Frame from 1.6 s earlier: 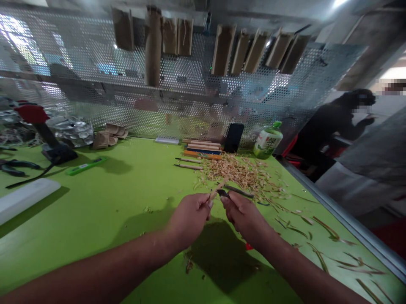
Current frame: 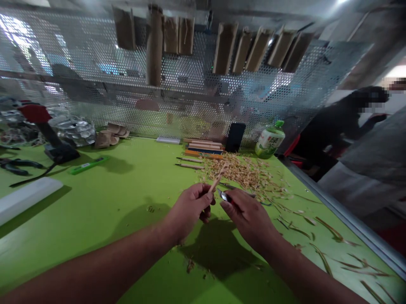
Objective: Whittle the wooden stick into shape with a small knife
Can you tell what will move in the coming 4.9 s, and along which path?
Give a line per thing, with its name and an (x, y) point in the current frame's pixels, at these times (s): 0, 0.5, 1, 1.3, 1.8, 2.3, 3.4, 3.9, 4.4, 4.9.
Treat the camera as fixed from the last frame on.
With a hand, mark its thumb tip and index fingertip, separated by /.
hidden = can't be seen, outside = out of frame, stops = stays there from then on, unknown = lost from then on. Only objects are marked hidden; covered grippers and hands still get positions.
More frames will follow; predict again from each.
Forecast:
left hand: (213, 196)/(216, 199) (216, 196)/(218, 198) (216, 196)/(220, 197) (216, 196)/(219, 196) (225, 204)/(224, 193) (220, 197)/(215, 204) (221, 196)/(217, 204) (218, 195)/(219, 201) (217, 195)/(218, 204) (217, 198)/(220, 203)
right hand: (222, 201)/(224, 206) (221, 202)/(223, 207) (221, 203)/(222, 206) (221, 203)/(222, 206) (221, 204)/(231, 213) (216, 209)/(220, 210) (220, 209)/(219, 209) (221, 208)/(219, 206) stops

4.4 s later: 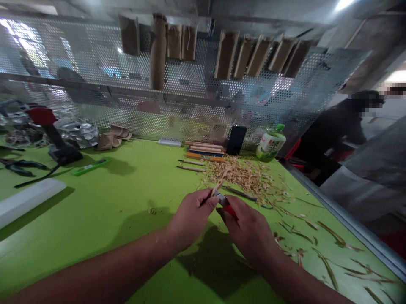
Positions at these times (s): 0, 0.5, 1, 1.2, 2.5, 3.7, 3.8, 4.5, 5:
thin pale wooden stick: (215, 190) (215, 194) (217, 195) (218, 195) (213, 207) (216, 203) stops
red and black utility knife: (225, 203) (226, 205) (233, 194) (233, 194) (224, 203) (230, 202) (231, 201) (235, 203) (234, 203)
left hand: (219, 197)/(220, 207) (219, 201)/(222, 206) (221, 204)/(223, 204) (221, 203)/(222, 208) (217, 209)/(209, 217) (218, 208)/(211, 220) (218, 209)/(212, 220) (221, 209)/(219, 221) (221, 207)/(222, 216)
right hand: (224, 209)/(220, 205) (223, 211)/(221, 206) (231, 199)/(234, 209) (231, 200)/(235, 211) (224, 204)/(229, 213) (220, 199)/(230, 214) (221, 199)/(230, 213) (224, 201)/(236, 217) (222, 199)/(233, 218)

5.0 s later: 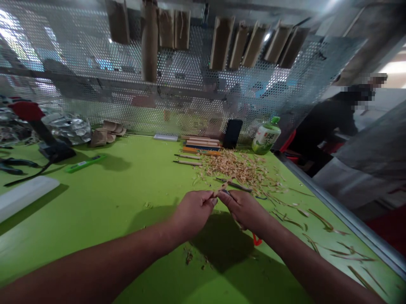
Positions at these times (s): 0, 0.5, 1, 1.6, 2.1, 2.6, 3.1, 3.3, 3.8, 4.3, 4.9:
thin pale wooden stick: (214, 196) (213, 195) (211, 190) (211, 184) (213, 184) (215, 184) (216, 185) (216, 185) (213, 186) stops
left hand: (216, 199)/(218, 208) (217, 199)/(214, 209) (213, 194)/(215, 200) (216, 188)/(219, 184) (217, 189)/(222, 189) (218, 190)/(224, 186) (220, 194)/(221, 188) (220, 193)/(225, 190) (217, 192)/(221, 191) (216, 191)/(220, 197) (216, 194)/(220, 199)
right hand: (217, 191)/(228, 209) (217, 193)/(227, 203) (221, 190)/(224, 194) (222, 194)/(227, 200) (219, 201)/(225, 204) (219, 200)/(225, 206) (219, 199)/(225, 208) (219, 199)/(225, 207) (219, 198)/(225, 205) (218, 198)/(226, 206) (219, 198)/(224, 199)

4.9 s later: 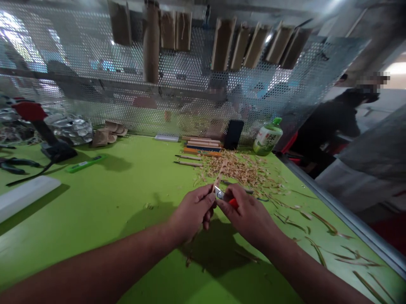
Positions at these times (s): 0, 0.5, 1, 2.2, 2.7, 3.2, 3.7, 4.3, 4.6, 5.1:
thin pale wooden stick: (214, 188) (212, 191) (215, 192) (215, 193) (217, 196) stops
red and black utility knife: (225, 198) (230, 189) (229, 188) (227, 189) (228, 192) (229, 194) (229, 194) (229, 195) (229, 195) (234, 191)
left hand: (217, 195)/(221, 200) (217, 196)/(218, 200) (219, 197)/(223, 200) (220, 198)/(218, 210) (218, 203)/(216, 215) (218, 204)/(216, 215) (220, 204)/(218, 214) (218, 204)/(215, 216) (219, 203)/(215, 214) (222, 201)/(218, 212)
right hand: (220, 200)/(226, 201) (231, 196)/(226, 195) (230, 193)/(231, 200) (228, 194)/(231, 201) (224, 194)/(230, 206) (222, 194)/(231, 210) (222, 196)/(227, 209) (220, 193)/(227, 209) (221, 195)/(226, 207) (225, 192)/(227, 206)

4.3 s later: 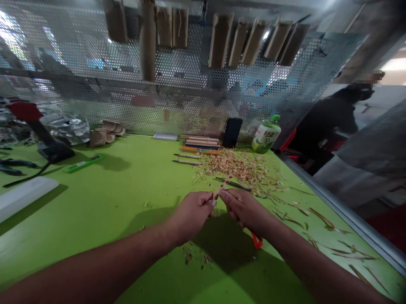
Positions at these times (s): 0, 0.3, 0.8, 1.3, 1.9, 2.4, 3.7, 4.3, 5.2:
thin pale wooden stick: (215, 197) (215, 196) (217, 195) (210, 190) (214, 185) (215, 185) (214, 188) (209, 186) (206, 188)
red and black utility knife: (227, 193) (227, 193) (232, 188) (231, 185) (226, 191) (225, 193) (220, 195) (216, 189) (230, 186)
left hand: (216, 202)/(214, 213) (217, 201)/(213, 211) (220, 199)/(217, 209) (213, 192)/(217, 193) (217, 190)/(221, 192) (220, 191)/(225, 188) (222, 195)/(217, 198) (218, 190)/(217, 199) (212, 192)/(213, 197)
right hand: (218, 191)/(226, 207) (219, 192)/(224, 204) (224, 190)/(225, 203) (225, 189)/(230, 196) (222, 195)/(216, 189) (221, 197)/(217, 190) (221, 200)/(215, 196) (220, 194)/(215, 189) (227, 187)/(227, 181)

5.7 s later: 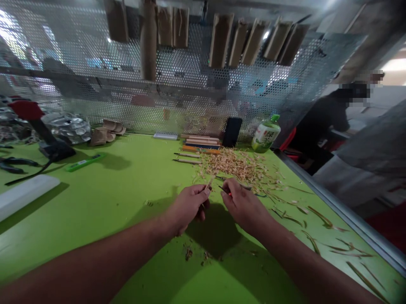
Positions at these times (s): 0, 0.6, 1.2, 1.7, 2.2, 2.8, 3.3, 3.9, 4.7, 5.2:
thin pale wooden stick: (207, 187) (206, 191) (205, 195) stops
red and black utility knife: (225, 191) (224, 192) (218, 197) stops
left hand: (211, 190)/(211, 201) (201, 194)/(197, 201) (200, 198)/(197, 203) stops
right hand: (224, 191)/(222, 191) (227, 195)/(224, 199) (216, 196)/(219, 205) (216, 197)/(217, 204) (216, 197)/(216, 205) (216, 197)/(218, 206) (216, 196)/(216, 206) (216, 201)/(213, 205) (218, 201)/(217, 210) (216, 200)/(217, 211)

